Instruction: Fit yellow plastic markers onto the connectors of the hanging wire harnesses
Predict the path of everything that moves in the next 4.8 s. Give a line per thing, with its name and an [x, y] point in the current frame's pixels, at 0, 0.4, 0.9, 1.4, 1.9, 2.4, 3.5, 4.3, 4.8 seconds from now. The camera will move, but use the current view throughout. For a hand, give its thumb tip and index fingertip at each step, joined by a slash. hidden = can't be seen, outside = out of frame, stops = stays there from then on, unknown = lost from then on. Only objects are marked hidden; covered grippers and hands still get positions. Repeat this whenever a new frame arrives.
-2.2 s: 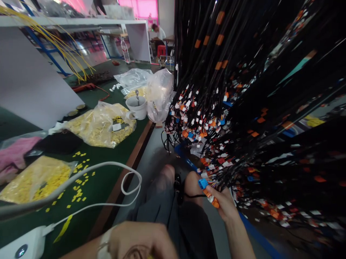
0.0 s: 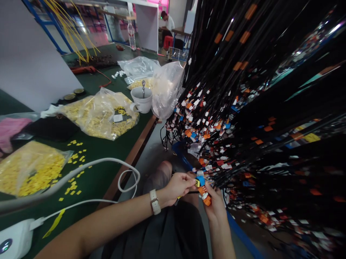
left hand: [200, 179]/[194, 184] [198, 182]/[195, 186] [201, 181]/[196, 183] [201, 182]/[197, 184] [202, 184]/[196, 186] [202, 180]/[196, 186] [186, 192]/[191, 183] [198, 185]/[198, 184] [199, 182]/[200, 182]
right hand: [204, 182]/[206, 176] [205, 181]/[205, 175] [204, 183]/[205, 176] [204, 184]/[205, 176] [205, 182]/[205, 179] [205, 180]/[204, 179] [209, 176]/[208, 178] stops

